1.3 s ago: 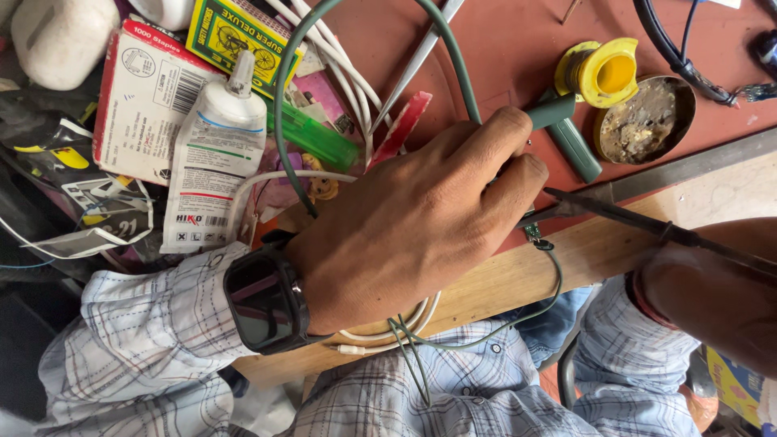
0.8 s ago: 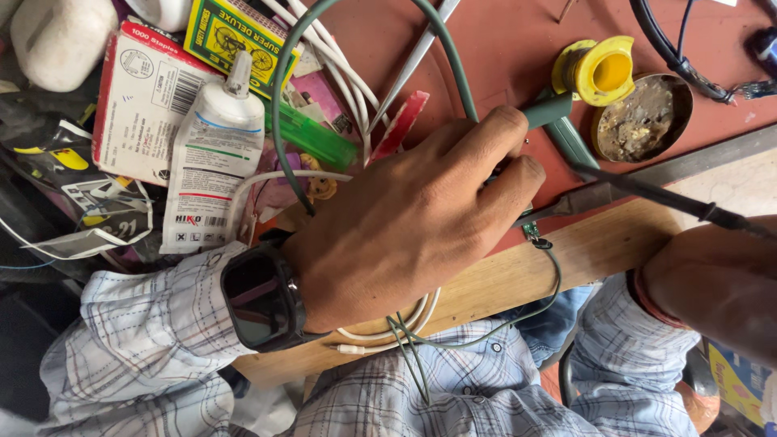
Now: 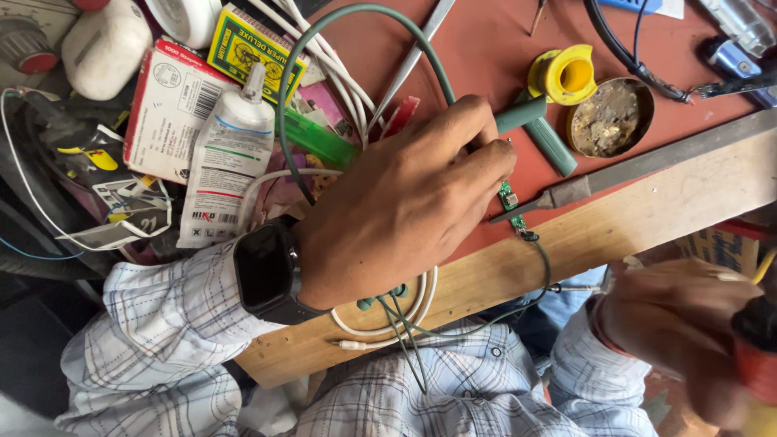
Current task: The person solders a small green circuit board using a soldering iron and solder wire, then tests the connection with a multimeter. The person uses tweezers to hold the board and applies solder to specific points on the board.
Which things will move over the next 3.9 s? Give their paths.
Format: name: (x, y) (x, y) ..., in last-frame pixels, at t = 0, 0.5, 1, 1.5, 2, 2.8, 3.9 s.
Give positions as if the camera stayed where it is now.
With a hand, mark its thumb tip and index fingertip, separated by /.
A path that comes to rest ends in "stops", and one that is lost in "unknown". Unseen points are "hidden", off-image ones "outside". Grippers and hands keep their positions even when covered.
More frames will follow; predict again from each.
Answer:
orange and yellow soldering iron: (756, 350) (635, 184) (611, 169) (620, 171) outside outside (706, 293)
metal tweezers: (412, 58) (412, 58) (412, 58) (412, 58) (412, 58) (438, 55) (406, 229)
green neckband earphones: (370, 8) (369, 7) (368, 14) (366, 14) (388, 17) stops
left hand: (492, 183)/(487, 172) (484, 200)/(512, 166) (469, 220)/(508, 160) (479, 206)/(504, 166) (423, 67)/(449, 44) (378, 130)/(373, 97) (476, 225)/(485, 208)
right hand: (651, 269)/(738, 316) (531, 206)/(563, 215) (509, 210)/(523, 202) (519, 207)/(547, 203) (663, 221)/(754, 273) (679, 267)/(754, 313) (561, 263)/(624, 294)

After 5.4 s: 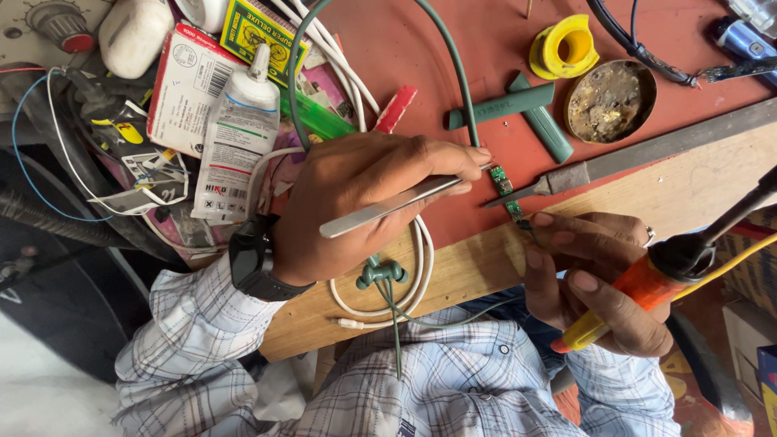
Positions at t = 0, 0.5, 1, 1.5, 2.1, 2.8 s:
orange and yellow soldering iron: (665, 269) (666, 268) (665, 267) (662, 267) (635, 224) (735, 289)
metal tweezers: (395, 204) (391, 202) (401, 207) (402, 225) (417, 249) (428, 242)
green neckband earphones: (431, 12) (432, 13) (435, 17) (436, 17) (444, 18) (445, 19)
left hand: (453, 191)/(468, 158) (452, 194)/(468, 159) (460, 191)/(475, 164) (452, 196)/(473, 177) (456, 201)/(477, 180) (466, 198)/(480, 179)
right hand: (541, 248)/(579, 269) (539, 248)/(574, 264) (546, 246)/(579, 269) (541, 245)/(578, 267) (505, 231)/(550, 253) (635, 288)/(612, 215)

